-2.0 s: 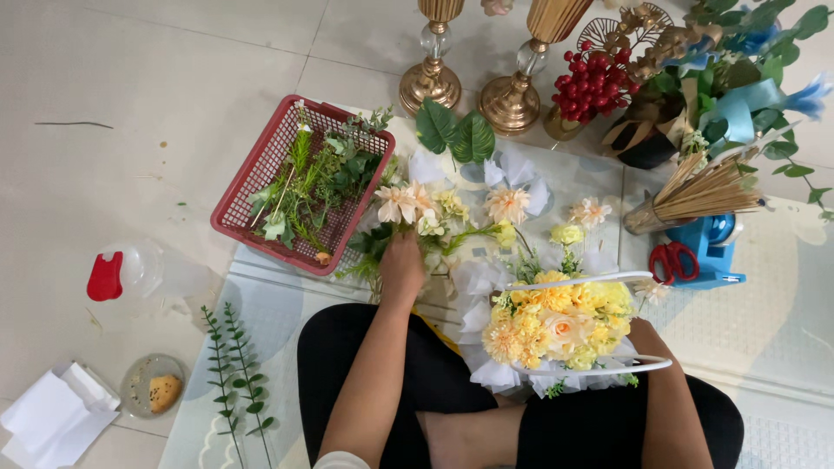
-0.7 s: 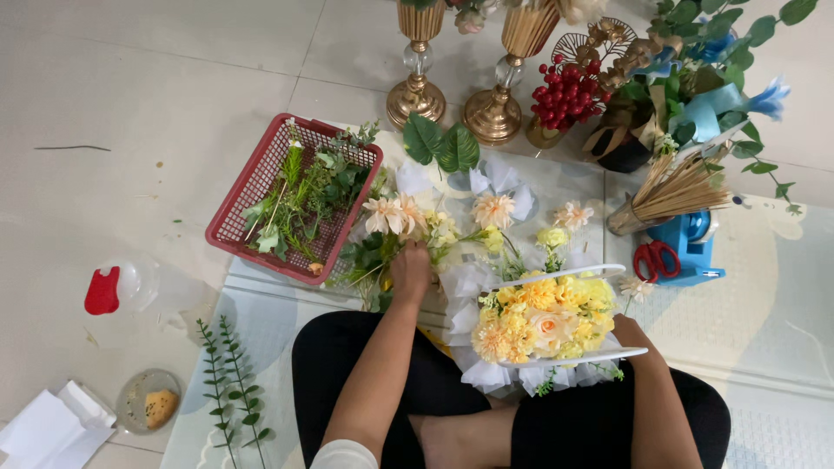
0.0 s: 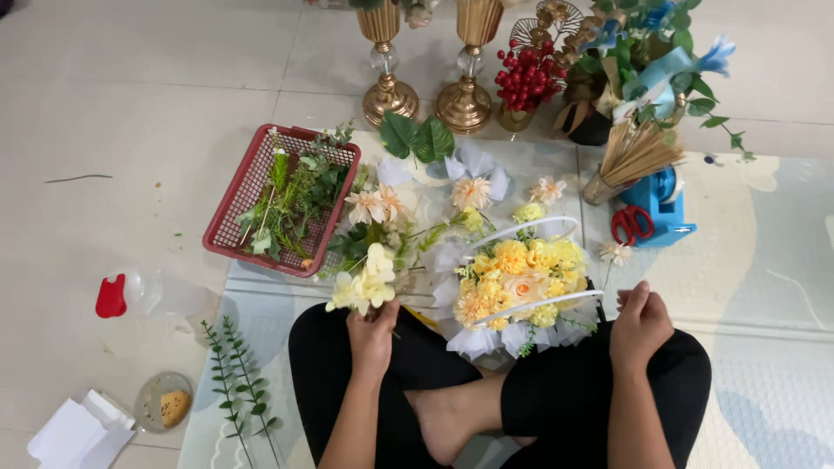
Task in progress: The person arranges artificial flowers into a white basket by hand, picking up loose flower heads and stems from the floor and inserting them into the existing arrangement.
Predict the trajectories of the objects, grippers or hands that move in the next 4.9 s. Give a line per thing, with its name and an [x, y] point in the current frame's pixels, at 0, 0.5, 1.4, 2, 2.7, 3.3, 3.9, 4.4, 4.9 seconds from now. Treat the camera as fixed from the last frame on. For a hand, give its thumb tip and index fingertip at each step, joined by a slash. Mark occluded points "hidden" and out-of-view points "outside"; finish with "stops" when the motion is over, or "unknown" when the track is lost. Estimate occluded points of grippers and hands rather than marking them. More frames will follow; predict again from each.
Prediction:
white basket of yellow flowers: [519, 287] [519, 287] [523, 284] [505, 268] [498, 265] stops
small pale yellow flower sprig: [345, 294] [465, 381] [439, 250] [431, 287] [379, 306] [369, 294] [386, 304] [422, 321] [426, 319]
large pale yellow flower sprig: [375, 276] [517, 400] [554, 359] [563, 311] [622, 357] [634, 333] [591, 291] stops
left hand: [400, 298]/[391, 296] [495, 400]/[494, 397] [456, 265]/[452, 264] [446, 299]/[447, 296] [408, 310]/[406, 299] [379, 312]/[394, 295] [419, 322]/[420, 305] [446, 309]/[444, 305] [446, 311]/[441, 308]
right hand: [646, 283]/[623, 296] [490, 406]/[485, 372] [531, 369]/[526, 343] [539, 320]/[536, 300] [583, 347]/[552, 340] [581, 325]/[575, 324] [558, 303]/[553, 299] [550, 305]/[544, 298] [549, 304]/[547, 295]

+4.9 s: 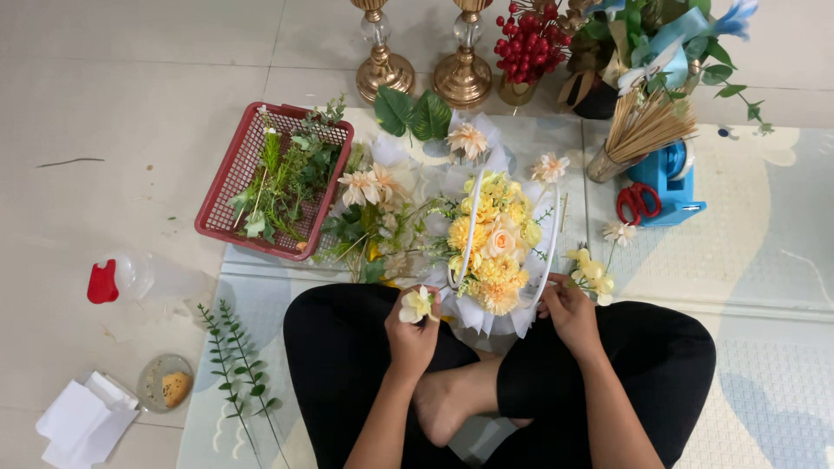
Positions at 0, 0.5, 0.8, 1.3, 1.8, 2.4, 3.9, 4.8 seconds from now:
small pale yellow flower sprig: [417, 305] [430, 297] [437, 301] [440, 300] [441, 307] [435, 305] [437, 302] [438, 298]
large pale yellow flower sprig: [590, 275] [581, 270] [578, 266] [572, 263] [559, 255] stops
left hand: [438, 296]/[432, 293] [441, 290]/[439, 283] [451, 291]/[444, 289] [447, 291]/[445, 290] [453, 295]/[449, 294] [447, 289]/[442, 287] [449, 284]/[441, 284] [450, 282]/[446, 277]
right hand: [547, 287]/[546, 278] [525, 285]/[545, 272] [516, 279]/[529, 267] [513, 278]/[524, 267] [500, 264]/[510, 259] [518, 272]/[528, 274] [516, 271]/[520, 257] [520, 272]/[523, 264]

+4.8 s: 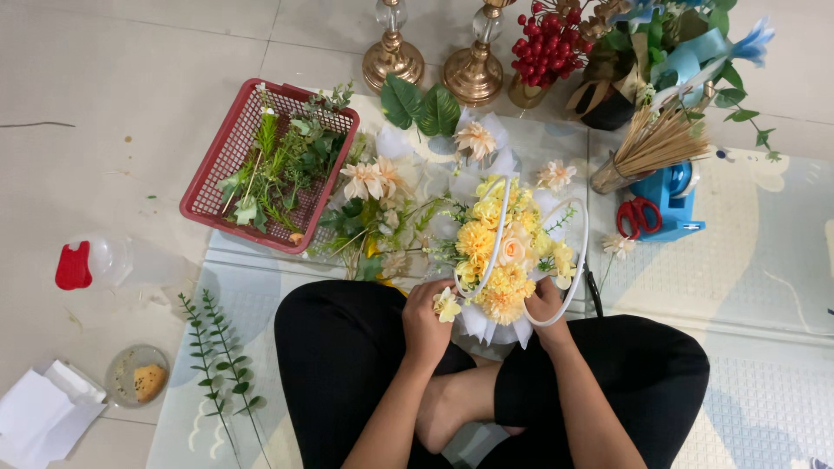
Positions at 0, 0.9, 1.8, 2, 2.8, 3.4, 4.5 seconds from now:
small pale yellow flower sprig: [446, 305] [457, 302] [456, 296] [456, 297] [460, 295] [461, 298] [452, 288]
right hand: [523, 280]/[525, 272] [515, 288]/[512, 283] stops

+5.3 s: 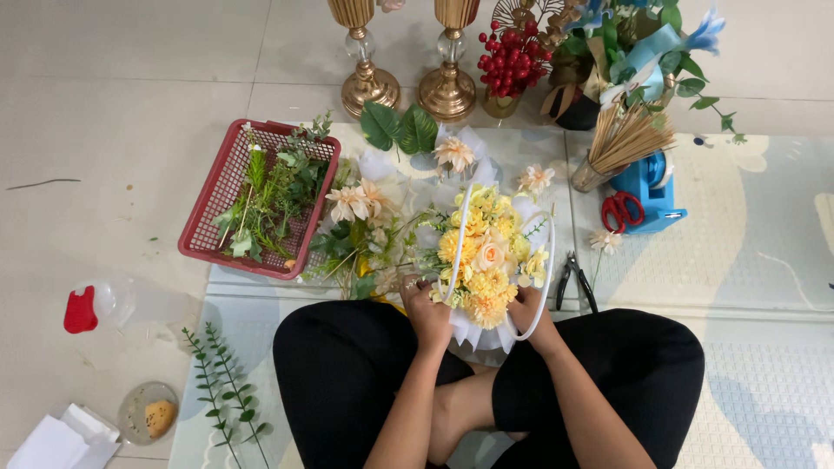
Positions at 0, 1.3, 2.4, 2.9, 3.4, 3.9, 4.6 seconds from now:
white basket of yellow flowers: [485, 258] [482, 261] [481, 263] [466, 249] [477, 245] stops
small pale yellow flower sprig: [442, 293] [440, 298] [440, 301] [458, 302] [473, 298] stops
large pale yellow flower sprig: [533, 267] [535, 270] [575, 332] [568, 269] [624, 362] [583, 377] [540, 370]
left hand: [451, 282]/[444, 294] [449, 301]/[439, 293] [457, 313]/[430, 288] [471, 317]/[450, 296] [486, 333]/[478, 330] [492, 309]/[453, 296] [478, 306]/[458, 299]
right hand: [496, 293]/[496, 288] [495, 288]/[494, 291] [545, 330]/[532, 314] [547, 286]/[532, 266] [596, 336]/[611, 309] [535, 343]/[544, 341] [505, 341]/[518, 336]

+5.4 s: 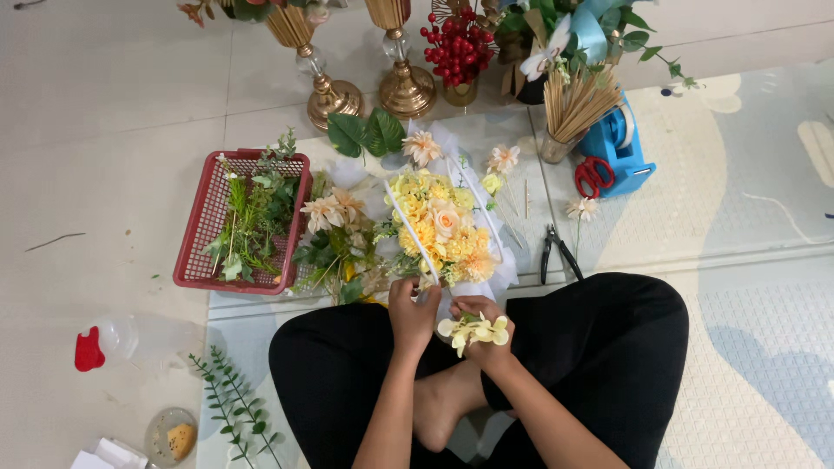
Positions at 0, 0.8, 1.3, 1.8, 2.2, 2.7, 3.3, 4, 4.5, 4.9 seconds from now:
small pale yellow flower sprig: [451, 274] [430, 274] [430, 276] [432, 277] stops
large pale yellow flower sprig: [474, 331] [452, 314] [453, 319] [459, 311] [460, 311] [450, 312] [444, 310] [443, 309] stops
right hand: [449, 309]/[457, 305] [437, 297]/[443, 290] [430, 301]/[438, 296] [440, 292]/[451, 289] [442, 291]/[452, 289] [438, 291]/[447, 288] [432, 289]/[441, 291] [439, 296]/[446, 295] [431, 294]/[441, 293] [440, 293]/[446, 296]

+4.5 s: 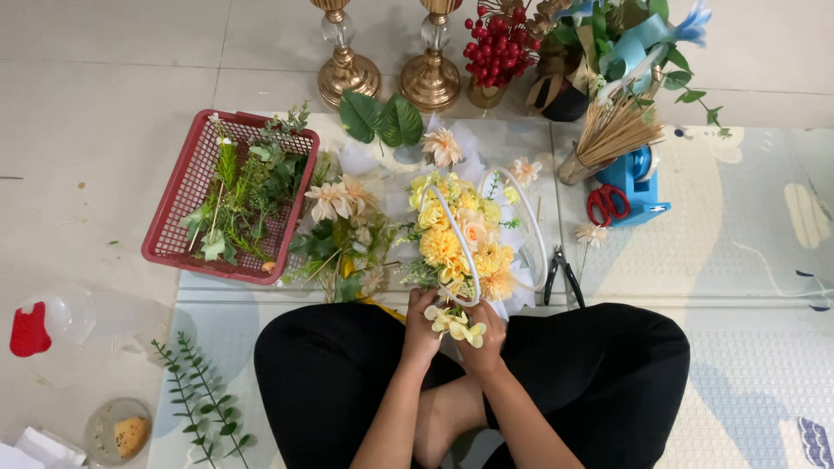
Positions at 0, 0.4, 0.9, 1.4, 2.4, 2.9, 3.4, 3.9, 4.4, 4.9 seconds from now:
white basket of yellow flowers: [464, 238] [466, 241] [462, 242] [462, 242] [460, 241] [463, 254] [488, 259] [482, 257] [476, 258] [475, 256]
small pale yellow flower sprig: [452, 288] [453, 290] [452, 290] [453, 289] [453, 288] [465, 303] [507, 292] [505, 294] [532, 279] [533, 277]
large pale yellow flower sprig: [456, 324] [453, 319] [453, 324] [451, 326] [467, 326] [488, 317] [568, 292] [571, 275] [578, 227] [574, 230]
left hand: [457, 307]/[448, 293] [457, 306]/[449, 295] [457, 311]/[446, 295] [456, 304]/[446, 295] [447, 308]/[445, 295] [454, 320]/[451, 308] [459, 340]/[450, 319] [403, 265]/[388, 251] [379, 270]/[394, 280] [337, 260]/[335, 240]
right hand: [451, 309]/[461, 309] [458, 307]/[462, 311] [453, 306]/[457, 310] [449, 307]/[459, 312] [458, 310]/[471, 306] [475, 318]/[487, 288] [534, 288]/[531, 293] [555, 283]/[540, 285] [563, 247]/[556, 254] [558, 255]/[560, 249]

